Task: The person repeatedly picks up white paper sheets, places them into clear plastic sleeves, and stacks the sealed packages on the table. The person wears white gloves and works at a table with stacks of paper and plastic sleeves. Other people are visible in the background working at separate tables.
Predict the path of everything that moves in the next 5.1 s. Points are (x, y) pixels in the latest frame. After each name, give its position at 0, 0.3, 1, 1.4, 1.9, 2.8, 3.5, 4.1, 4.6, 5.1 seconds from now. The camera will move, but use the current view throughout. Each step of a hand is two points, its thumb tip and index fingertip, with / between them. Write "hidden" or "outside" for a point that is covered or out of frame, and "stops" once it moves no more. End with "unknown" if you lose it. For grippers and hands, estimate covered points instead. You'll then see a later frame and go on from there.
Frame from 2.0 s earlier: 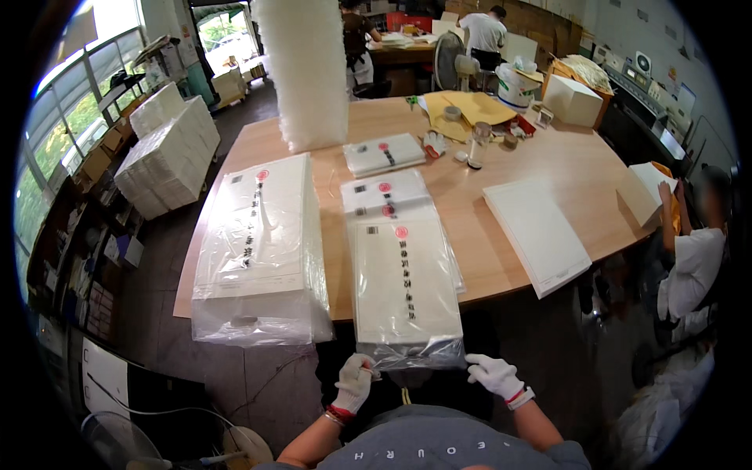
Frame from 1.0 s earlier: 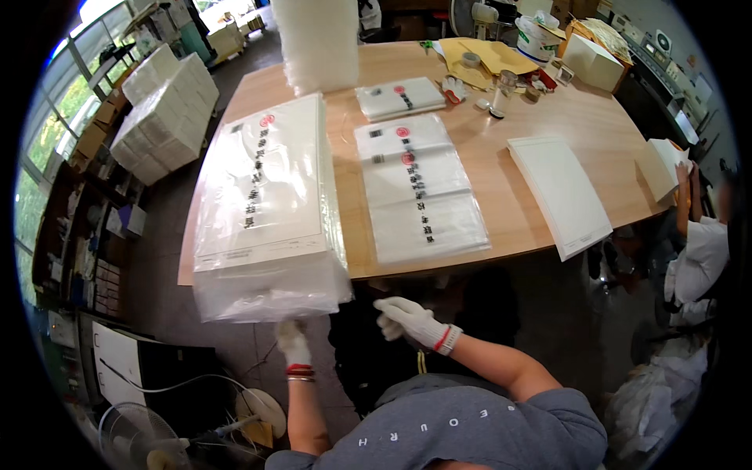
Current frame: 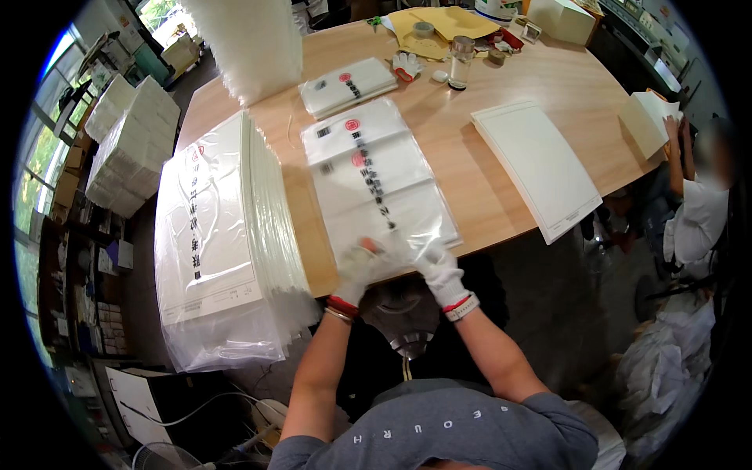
clear printed plastic sleeve: (382, 207) (373, 226) (390, 224) (382, 219) (382, 219) (401, 216) (387, 231) (408, 299) (398, 296) (193, 231)
white paper sheet: (538, 167) (538, 167) (538, 167) (542, 161) (499, 247) (434, 256) (402, 289) (408, 306) (398, 298) (191, 230)
left hand: (371, 242)/(376, 250) (364, 213)/(364, 204) (366, 254)/(344, 223) (484, 294)/(488, 280) (470, 296)/(457, 265) (471, 273)/(470, 256) (350, 295)/(338, 283) (390, 391)/(388, 385) (397, 376)/(397, 377) (170, 329)/(167, 327)
right hand: (413, 258)/(415, 262) (417, 260)/(419, 254) (539, 241)/(552, 210) (553, 221)/(554, 219) (538, 269)/(522, 266) (457, 279)/(457, 258) (455, 273)/(466, 236) (471, 365)/(468, 353) (454, 336)/(440, 324) (267, 322)/(261, 322)

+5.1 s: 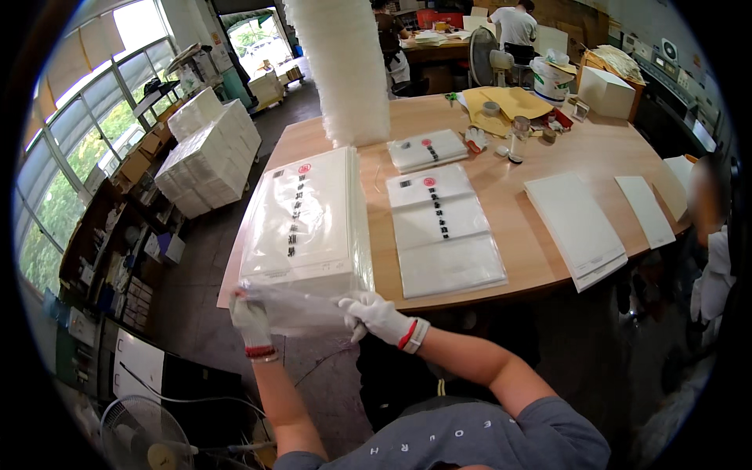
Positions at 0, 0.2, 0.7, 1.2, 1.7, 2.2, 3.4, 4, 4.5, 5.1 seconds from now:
clear printed plastic sleeve: (442, 228) (442, 228) (442, 228) (443, 229) (449, 230) (445, 241) (448, 240) (466, 250) (453, 252) (458, 306)
white paper sheet: (576, 224) (576, 224) (576, 224) (576, 224) (576, 224) (576, 224) (533, 279) (497, 299) (459, 314) (458, 320)
left hand: (240, 295)/(240, 291) (275, 332)/(276, 329) (454, 268)/(450, 263) (448, 254)/(447, 252) (470, 229)/(468, 219) (450, 266)/(448, 235) (517, 351)/(518, 310) (521, 315)/(527, 293) (416, 288)/(416, 279) (415, 370)/(412, 358)
right hand: (345, 303)/(336, 307) (369, 316)/(360, 313) (480, 336)/(473, 335) (458, 249)/(452, 249) (459, 249)/(461, 235) (553, 282)/(560, 264) (526, 310)/(526, 301) (509, 320)/(512, 305) (501, 282)/(510, 256) (507, 380)/(516, 345)

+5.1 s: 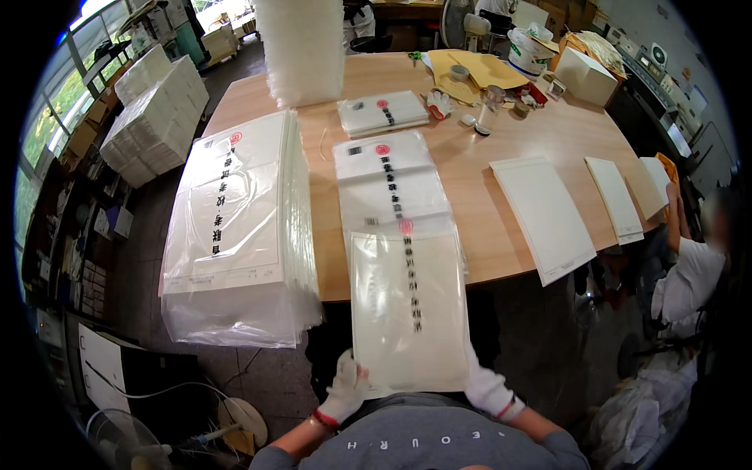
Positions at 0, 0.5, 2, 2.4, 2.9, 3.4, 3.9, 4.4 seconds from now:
clear printed plastic sleeve: (408, 297) (405, 308) (226, 201) stops
white paper sheet: (408, 311) (405, 307) (226, 201) stops
clear printed plastic sleeve: (394, 199) (394, 199) (394, 199) (394, 199) (394, 199) (399, 207) (399, 213) (407, 219)
left hand: (364, 370)/(359, 357) (360, 402)/(361, 401) (400, 243)/(391, 233) (398, 258)/(390, 254) (398, 255)/(393, 253) (413, 218)/(410, 217) (398, 253)/(399, 222) (486, 318)/(487, 311)
right hand: (463, 377)/(473, 341) (475, 401)/(470, 385) (429, 343)/(423, 344) (416, 301)/(408, 297) (398, 252)/(392, 252) (412, 243)/(421, 228) (499, 287)/(510, 267) (542, 264)/(549, 257)

